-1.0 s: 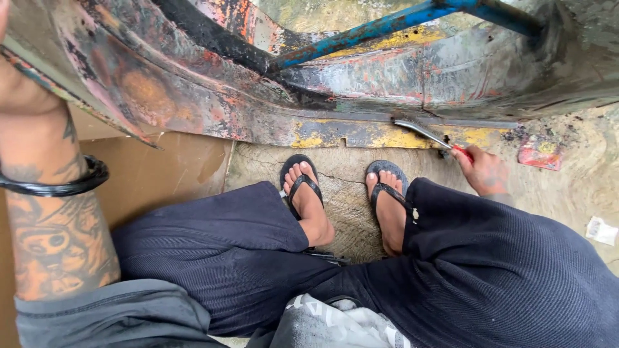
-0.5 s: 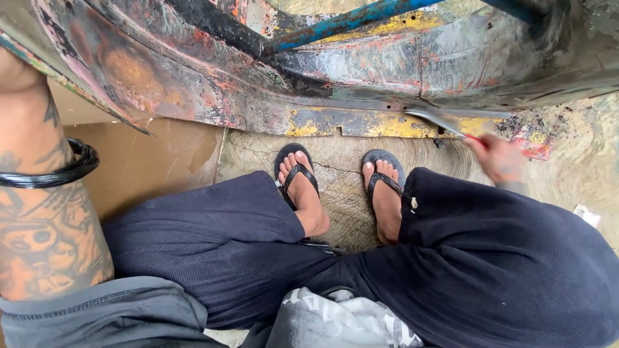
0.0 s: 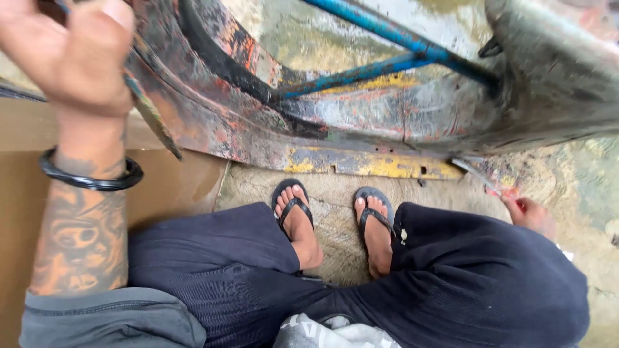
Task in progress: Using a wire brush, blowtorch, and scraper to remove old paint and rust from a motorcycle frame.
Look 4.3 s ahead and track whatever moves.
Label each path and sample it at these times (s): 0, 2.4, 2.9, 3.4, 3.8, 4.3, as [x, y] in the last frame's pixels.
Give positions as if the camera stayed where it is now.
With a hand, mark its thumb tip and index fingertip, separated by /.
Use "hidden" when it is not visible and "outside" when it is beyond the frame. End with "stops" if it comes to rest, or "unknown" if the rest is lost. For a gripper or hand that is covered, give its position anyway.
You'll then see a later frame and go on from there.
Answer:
wire brush with red handle: [486, 182] [420, 163] stops
blowtorch with gas canister: hidden [616, 340] outside [583, 330] [509, 194] [382, 140]
right hand: [504, 197]/[515, 206] [583, 317]/[572, 313] outside outside/[591, 336] [526, 230]/[526, 226] [417, 152]/[406, 163]

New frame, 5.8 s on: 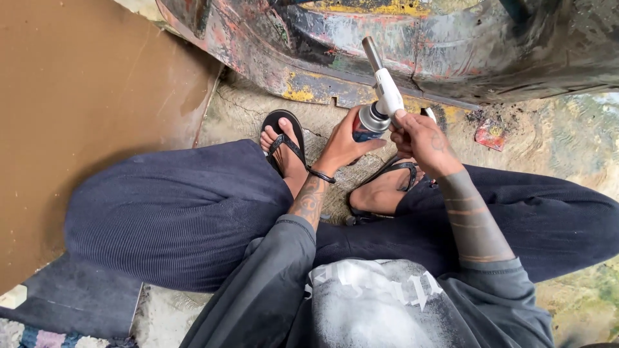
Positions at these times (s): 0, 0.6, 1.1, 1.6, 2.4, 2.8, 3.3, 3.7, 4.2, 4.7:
blowtorch with gas canister: [374, 116] [352, 117] [348, 119] [348, 119] [356, 120] [354, 118] [351, 116] [348, 111] [353, 125] [351, 130]
metal scraper with pale handle: hidden hidden hidden hidden hidden hidden hidden [270, 115] [450, 98] [466, 83]
left hand: [389, 144]/[370, 107] [365, 129]/[347, 87] [368, 127]/[347, 92] [364, 126]/[346, 95] [370, 129]/[356, 112] [367, 127]/[355, 114] [366, 124]/[357, 112] [331, 120]/[340, 105] [364, 133]/[356, 123] [366, 139]/[355, 128]
right hand: [399, 111]/[393, 129] [369, 114]/[367, 131] [362, 113]/[367, 129] [361, 115]/[364, 131] [271, 179]/[279, 178] [257, 156]/[261, 151] [249, 152]/[254, 146] [321, 146]/[314, 131] [497, 136]/[487, 125] [503, 121]/[498, 114]

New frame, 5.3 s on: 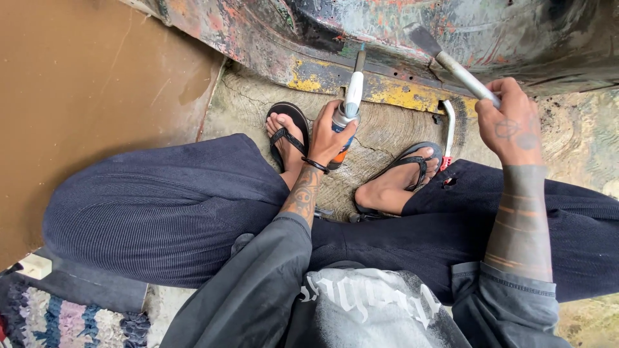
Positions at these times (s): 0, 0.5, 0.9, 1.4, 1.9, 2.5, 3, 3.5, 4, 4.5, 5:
blowtorch with gas canister: [345, 113] [343, 110] [342, 107] [338, 104] [330, 105] [332, 114] [334, 114] [331, 114] stops
metal scraper with pale handle: [453, 66] [453, 60] [440, 54] [440, 50] [438, 54] [435, 60] [397, 66] [391, 60] [380, 59] [365, 59] [376, 59]
left hand: [353, 124]/[344, 104] [356, 127]/[334, 100] [356, 126]/[333, 103] [349, 129]/[330, 107] [344, 123]/[329, 108] [346, 135]/[322, 114] [348, 135]/[323, 110] [345, 135]/[322, 112] stops
right hand: [487, 105]/[488, 97] [481, 94]/[487, 87] [468, 77]/[477, 79] [465, 73]/[476, 76] [463, 73]/[474, 74] [458, 80]/[468, 81] [421, 91]/[425, 78] [412, 82]/[414, 68] [400, 77]/[401, 64] [385, 80]/[384, 66] [395, 77]/[395, 63]

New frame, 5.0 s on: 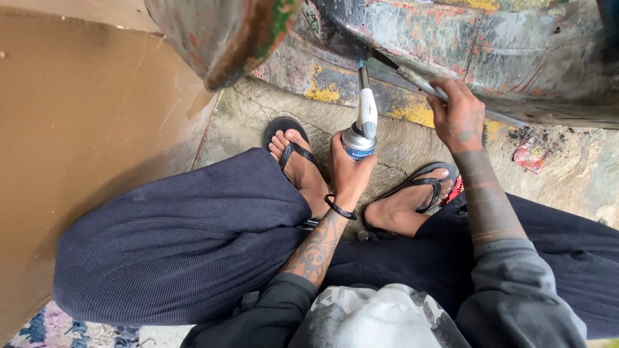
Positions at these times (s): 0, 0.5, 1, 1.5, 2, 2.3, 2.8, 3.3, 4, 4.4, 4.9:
metal scraper with pale handle: [410, 75] [401, 78] [409, 82] [397, 76] [405, 76] [399, 77] [405, 84] [397, 85] [401, 83] [408, 82] [400, 80]
right hand: [428, 96]/[431, 83] [420, 99]/[422, 86] [426, 102]/[428, 88] [419, 97]/[418, 84] [425, 100]/[425, 87] [421, 100]/[420, 88] [423, 105]/[425, 92] [414, 103]/[416, 91] [418, 106]/[422, 91] [422, 109]/[426, 95] [416, 106]/[419, 93]

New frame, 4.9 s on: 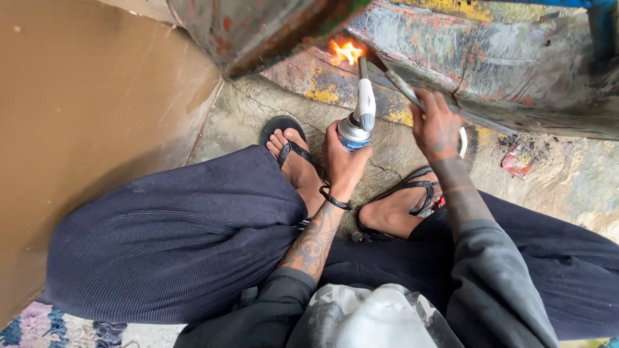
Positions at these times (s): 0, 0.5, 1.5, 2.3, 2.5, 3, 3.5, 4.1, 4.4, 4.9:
blowtorch with gas canister: [356, 129] [355, 128] [356, 127] [357, 129] [358, 128] [358, 124] [351, 123] stops
metal scraper with pale handle: [399, 81] [404, 78] [406, 83] [427, 85] [403, 77] [416, 74] [398, 81] [406, 91] [392, 86] [391, 83]
right hand: [413, 107]/[417, 94] [418, 105]/[421, 93] [427, 106]/[425, 93] [447, 101]/[453, 88] [428, 92]/[431, 82] [441, 95]/[443, 82] [415, 102]/[416, 89] [419, 110]/[425, 99] [406, 112]/[412, 102] [406, 107]/[412, 97]

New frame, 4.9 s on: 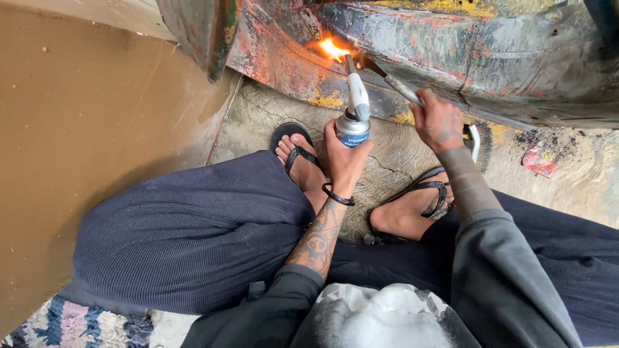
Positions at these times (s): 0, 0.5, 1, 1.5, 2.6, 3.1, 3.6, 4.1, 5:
metal scraper with pale handle: [395, 83] [379, 72] [391, 83] [376, 78] [386, 73] [387, 77] [405, 87] [399, 92] [390, 93]
right hand: [411, 106]/[416, 95] [396, 99]/[401, 89] [407, 103]/[411, 93] [392, 99]/[396, 89] [399, 97]/[403, 87] [401, 98]/[405, 89] [418, 107]/[424, 98] [401, 105]/[407, 97] [391, 102]/[396, 96]

